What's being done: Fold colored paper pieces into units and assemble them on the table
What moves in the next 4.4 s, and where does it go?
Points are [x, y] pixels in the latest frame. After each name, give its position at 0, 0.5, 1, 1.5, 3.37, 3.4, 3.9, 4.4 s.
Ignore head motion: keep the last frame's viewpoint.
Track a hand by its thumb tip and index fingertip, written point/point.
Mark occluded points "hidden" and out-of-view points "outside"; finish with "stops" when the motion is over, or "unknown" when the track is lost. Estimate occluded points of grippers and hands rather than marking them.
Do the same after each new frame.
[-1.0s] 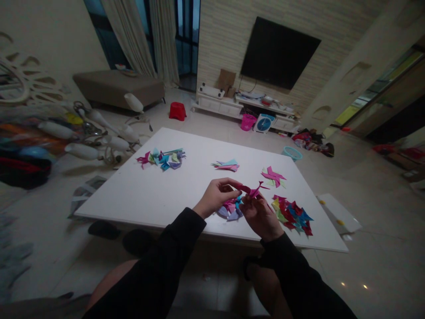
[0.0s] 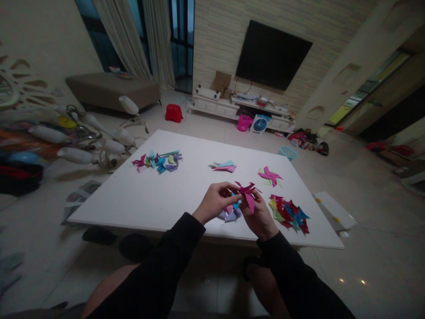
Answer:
pink paper crane: [247, 194] [244, 194] [245, 188] [228, 198] hidden hidden hidden hidden
purple folded paper piece: [172, 165] [172, 165] [172, 165] [172, 165] [172, 165] [172, 165] [172, 165] [192, 172]
left hand: [243, 198]/[241, 194] [240, 194]/[238, 193] [229, 189]/[228, 185] [220, 183]/[218, 180] [212, 177]/[217, 191] [212, 178]/[218, 190] [197, 178]/[206, 181] [183, 163]/[190, 180]
right hand: [244, 198]/[248, 191] [249, 197]/[251, 191] [251, 189]/[252, 190] [236, 201]/[234, 203] [179, 198]/[175, 187] [179, 198]/[175, 187] [168, 177]/[167, 172] [186, 183]/[186, 180]

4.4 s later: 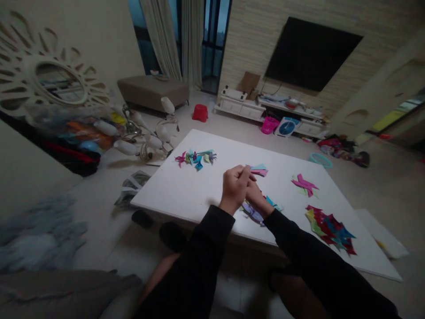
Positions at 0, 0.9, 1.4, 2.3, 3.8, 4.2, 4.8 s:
purple folded paper piece: [226, 172] [274, 193] [268, 194] [268, 194] [283, 196] [335, 215] hidden
left hand: [250, 165]/[255, 181] [293, 200]/[289, 192] [279, 196]/[282, 194] [282, 194]/[281, 193] [287, 200]/[281, 193] [284, 198]/[281, 194] [285, 197]/[281, 194]
right hand: [235, 183]/[232, 179] [299, 197]/[298, 197] [296, 199]/[296, 197] [289, 201]/[290, 201] [300, 200]/[298, 201] [342, 210]/[344, 218] [326, 205]/[328, 197]

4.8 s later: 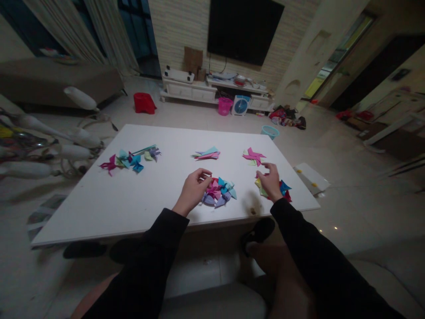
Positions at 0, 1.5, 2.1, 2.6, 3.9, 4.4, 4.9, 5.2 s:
lavender paper crane: [155, 152] [155, 152] [155, 152] [155, 152] [155, 152] [155, 152] [168, 158] [209, 179]
left hand: [213, 178]/[212, 176] [210, 189]/[209, 183] [209, 189]/[211, 181] [212, 189]/[209, 183] [189, 174]/[189, 170] [165, 168]/[164, 160] [163, 167]/[163, 160] [181, 178]/[185, 171]
right hand: [259, 172]/[261, 164] [197, 202]/[193, 176] unknown

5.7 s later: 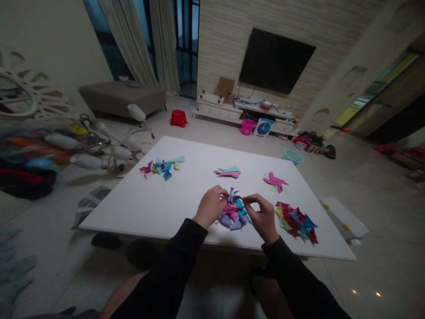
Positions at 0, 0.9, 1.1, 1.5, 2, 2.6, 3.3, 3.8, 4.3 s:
lavender paper crane: [232, 198] [234, 205] [236, 204] [234, 202] [236, 206] [237, 208] [236, 202] [236, 200] [244, 195]
left hand: [224, 201]/[229, 200] [227, 204]/[234, 206] [228, 206]/[233, 209] [225, 204]/[230, 206] [228, 208]/[231, 210] [230, 209]/[235, 212] [231, 209]/[233, 206] [229, 203]/[230, 205] [230, 204]/[234, 195]

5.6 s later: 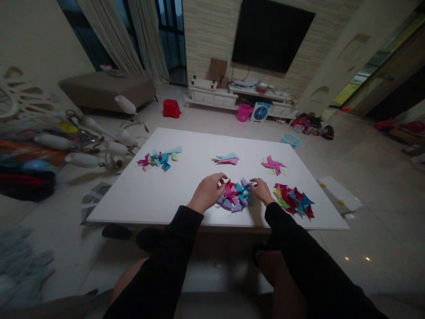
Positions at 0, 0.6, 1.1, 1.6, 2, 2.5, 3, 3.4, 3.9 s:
blue folded paper piece: [166, 166] [166, 166] [166, 166] [166, 166] [166, 166] [169, 166] [194, 166] [240, 185] [245, 191]
right hand: [252, 185]/[250, 182] [250, 183]/[247, 177] [224, 198]/[218, 178] [224, 200]/[215, 179] [215, 233]/[202, 219] [215, 248]/[212, 247] [216, 229]/[215, 230] [235, 204]/[232, 205] [244, 195]/[243, 195]

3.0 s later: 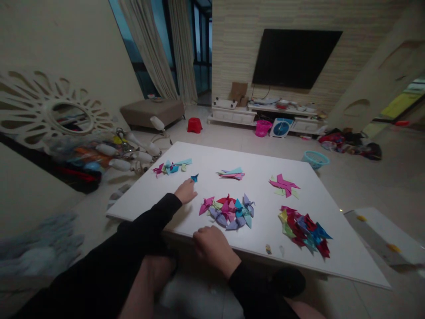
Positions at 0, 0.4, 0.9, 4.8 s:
blue folded paper piece: [195, 178] [230, 202] [236, 209] hidden
light green paper crane: [184, 168] [184, 168] [184, 168] [200, 174]
left hand: [195, 192]/[196, 187] [226, 218]/[233, 213] unknown
right hand: [198, 244]/[197, 244] [216, 221]/[215, 221] [234, 213]/[234, 213] [219, 203]/[218, 190]

